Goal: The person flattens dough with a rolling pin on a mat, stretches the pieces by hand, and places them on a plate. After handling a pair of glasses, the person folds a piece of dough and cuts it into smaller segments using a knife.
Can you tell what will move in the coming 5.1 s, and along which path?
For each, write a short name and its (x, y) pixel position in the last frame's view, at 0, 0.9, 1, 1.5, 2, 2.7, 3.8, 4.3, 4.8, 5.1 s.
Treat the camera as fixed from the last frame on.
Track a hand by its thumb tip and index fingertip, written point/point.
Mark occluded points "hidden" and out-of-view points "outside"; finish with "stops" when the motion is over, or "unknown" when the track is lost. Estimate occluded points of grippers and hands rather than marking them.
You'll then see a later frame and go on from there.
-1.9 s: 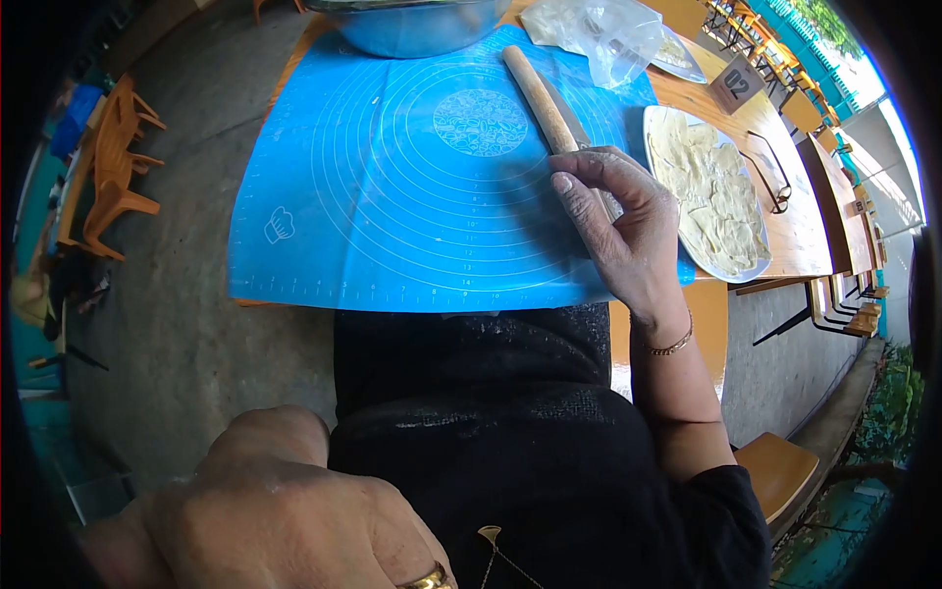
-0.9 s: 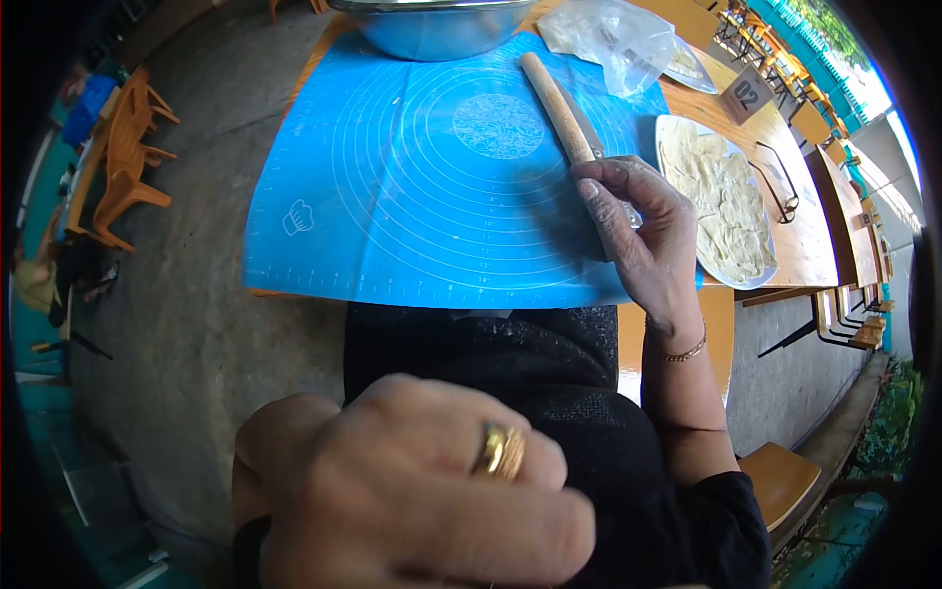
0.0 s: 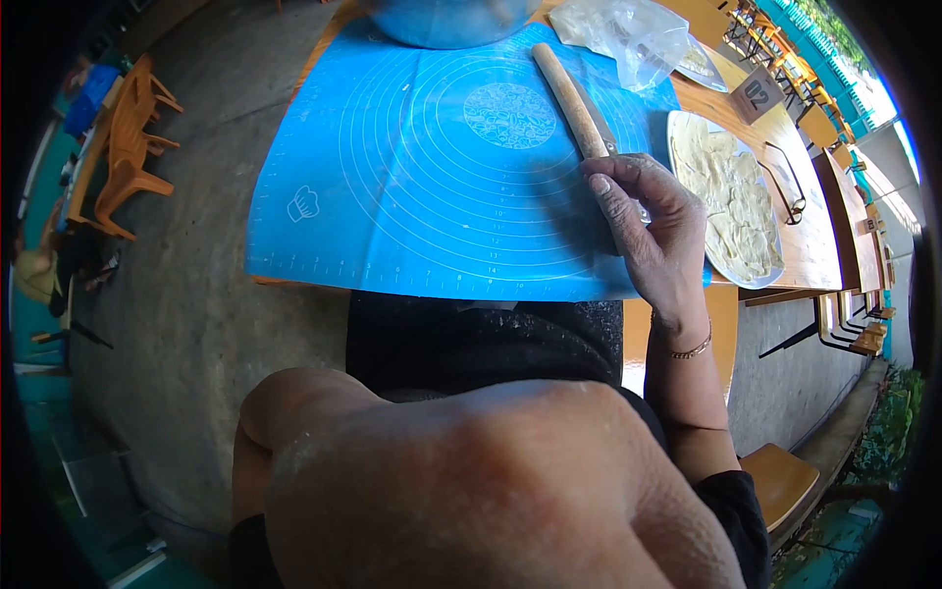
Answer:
left hand: outside outside outside outside outside outside/(618, 579) (722, 451)/(748, 419) (240, 116)/(238, 115) (258, 184)/(264, 214) (245, 193)/(244, 219)

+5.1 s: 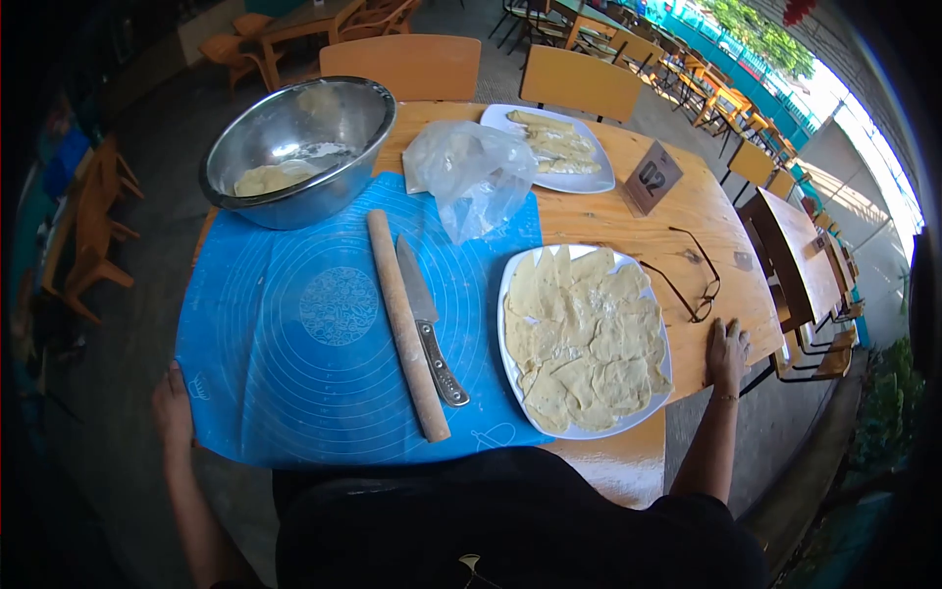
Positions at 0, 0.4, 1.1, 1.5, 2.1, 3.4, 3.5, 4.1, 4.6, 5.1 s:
dark-framed glasses: (704, 292) (704, 292) (704, 292) (704, 292) (704, 291) outside outside outside outside hidden
left hand: (168, 358)/(174, 372) (173, 356)/(178, 370) (184, 364)/(186, 377) (182, 364)/(185, 370) (179, 360)/(181, 366) outside outside unknown
right hand: (716, 319)/(736, 317) (714, 320)/(733, 315) (705, 332)/(721, 337) (704, 333)/(719, 338) (694, 293)/(697, 279) outside outside unknown

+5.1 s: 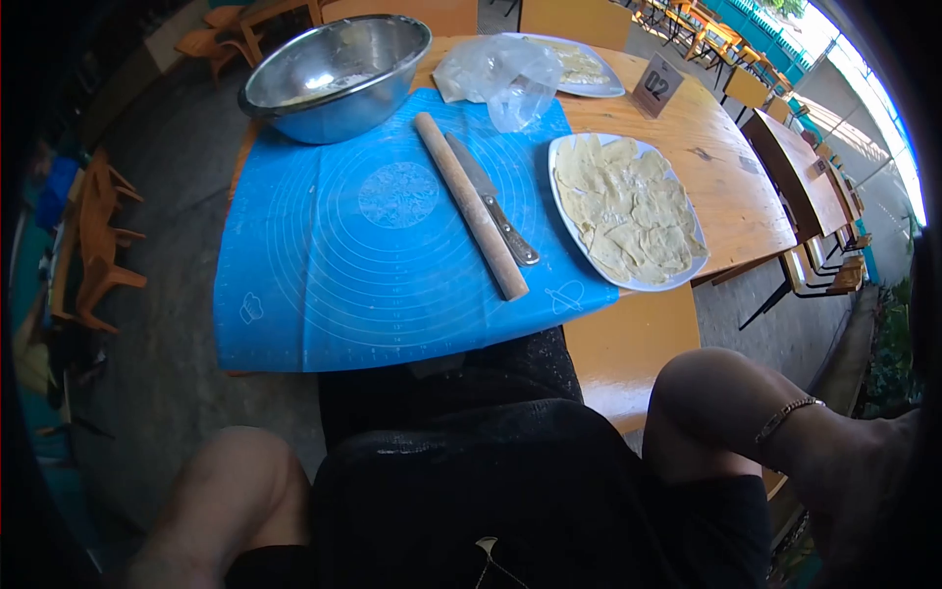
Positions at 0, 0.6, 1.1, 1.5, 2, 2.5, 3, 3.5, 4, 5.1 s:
long roll of dough: (583, 80) (583, 80) (583, 80) (583, 80) (564, 74) (563, 75) (602, 51) (412, 191) (327, 306) (384, 294)

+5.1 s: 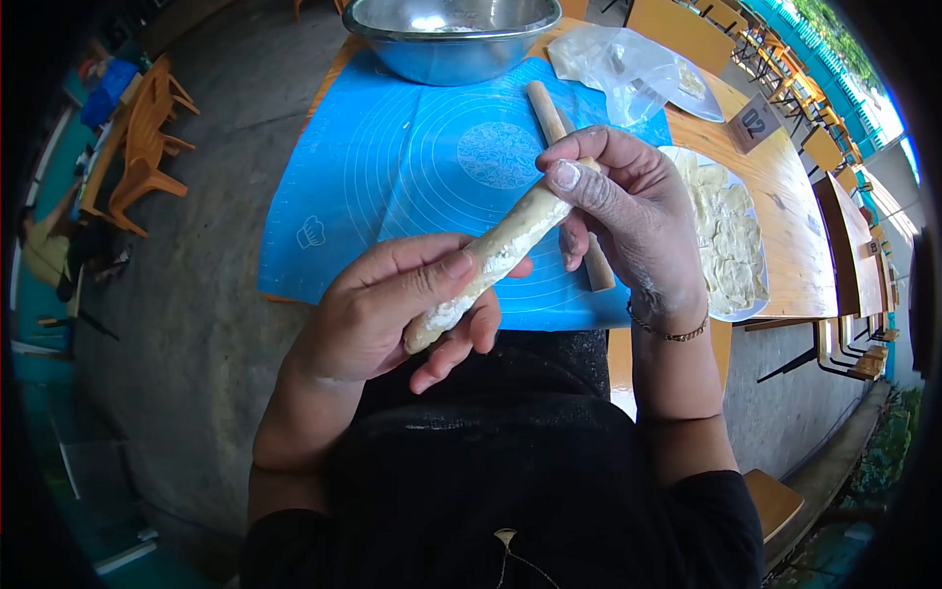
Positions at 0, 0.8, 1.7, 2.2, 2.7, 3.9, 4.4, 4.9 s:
long roll of dough: (500, 250) (498, 258) (436, 202) (428, 198) (425, 206) (433, 210) (437, 213) (446, 188)
kitchen knife: (592, 190) (592, 190) (583, 157) (587, 165) (600, 167) (511, 210) (500, 214) (489, 207)
left hand: (457, 235)/(520, 263) (495, 257)/(531, 255) (443, 207)/(432, 173) (439, 210)/(421, 169) (427, 231)/(411, 181) (438, 230)/(427, 191) (430, 196)/(426, 176) (442, 192)/(442, 161)
right hand: (551, 162)/(538, 161) (522, 172)/(520, 200) (565, 203)/(583, 170) (588, 201)/(597, 180) (606, 202)/(608, 182) (534, 252)/(524, 192) (526, 263)/(506, 195) (521, 259)/(496, 192)

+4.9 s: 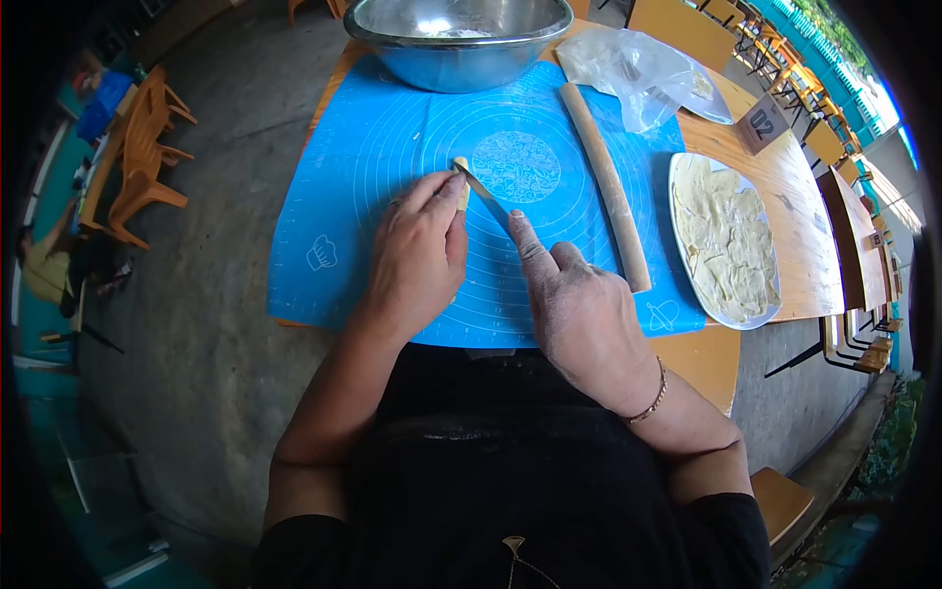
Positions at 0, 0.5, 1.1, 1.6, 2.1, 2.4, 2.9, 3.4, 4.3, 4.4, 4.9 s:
kitchen knife: (508, 222) (487, 191) (489, 192) (500, 203) (507, 218) (517, 225) (519, 234) (508, 232) (525, 254) (512, 236) (525, 231)
small dough piece: hidden hidden hidden hidden hidden hidden hidden hidden (473, 191) (472, 189) (509, 157)
left hand: (460, 210)/(458, 176) (459, 215)/(462, 175) (464, 206)/(465, 176) (461, 206)/(463, 175) (464, 205)/(460, 174) (461, 206)/(462, 176) (461, 208)/(453, 180) (461, 211)/(458, 185) (463, 208)/(457, 186) (464, 209)/(458, 187) (461, 213)/(445, 196)
right hand: (544, 278)/(519, 210) (529, 247)/(502, 184) (534, 241)/(511, 185) (537, 248)/(514, 192) (543, 264)/(521, 204) (555, 269)/(533, 215) (562, 280)/(539, 218) (543, 281)/(520, 220) (564, 297)/(543, 245) (550, 277)/(528, 229) (563, 282)/(546, 214)

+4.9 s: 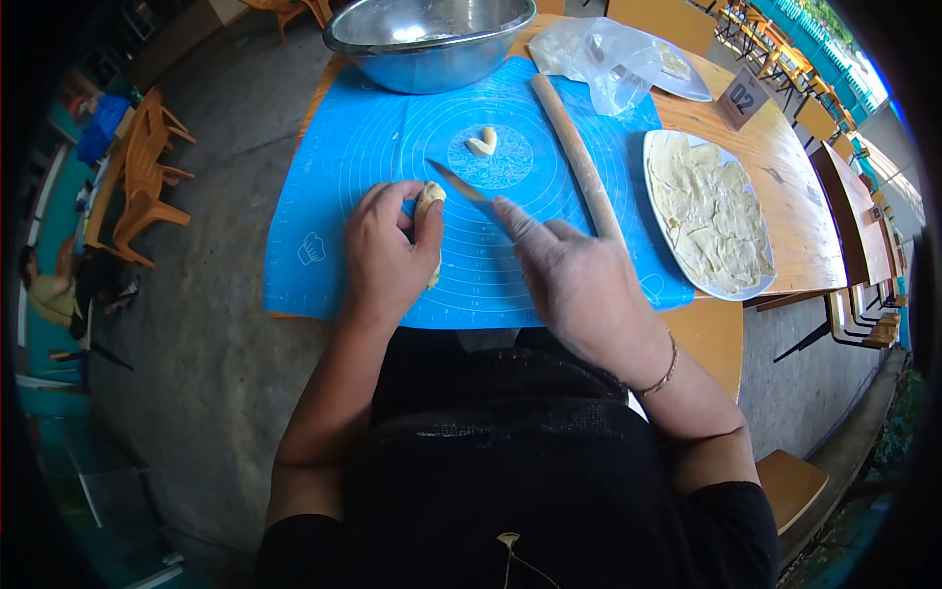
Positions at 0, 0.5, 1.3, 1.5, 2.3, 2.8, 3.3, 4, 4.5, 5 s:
long roll of dough: (428, 206) (425, 216) (423, 220) (421, 222) (421, 236) (420, 241) (422, 240) (425, 246) (421, 254) (421, 254)
kitchen knife: (490, 209) (477, 233) (492, 249) (502, 178) (472, 246) (427, 211) (484, 226) (480, 264) (457, 255) (471, 270)
small dough piece: hidden hidden (438, 192) (459, 138) (465, 132) stops
small dough piece: hidden hidden hidden hidden hidden (431, 203) (432, 186) (446, 141) stops
left hand: (435, 201)/(420, 187) (433, 207)/(425, 191) (432, 208)/(424, 193) (432, 210)/(424, 196) (427, 232)/(421, 210) (429, 234)/(423, 211) (429, 235)/(421, 215) (427, 248)/(420, 235) stops
right hand: (533, 255)/(508, 191) (522, 287)/(497, 222) (535, 296)/(508, 238) (536, 219)/(516, 169) (524, 302)/(484, 233) (479, 259)/(449, 205) (533, 270)/(505, 216) (523, 324)/(494, 250) (501, 306)/(470, 243) (515, 320)/(484, 258)

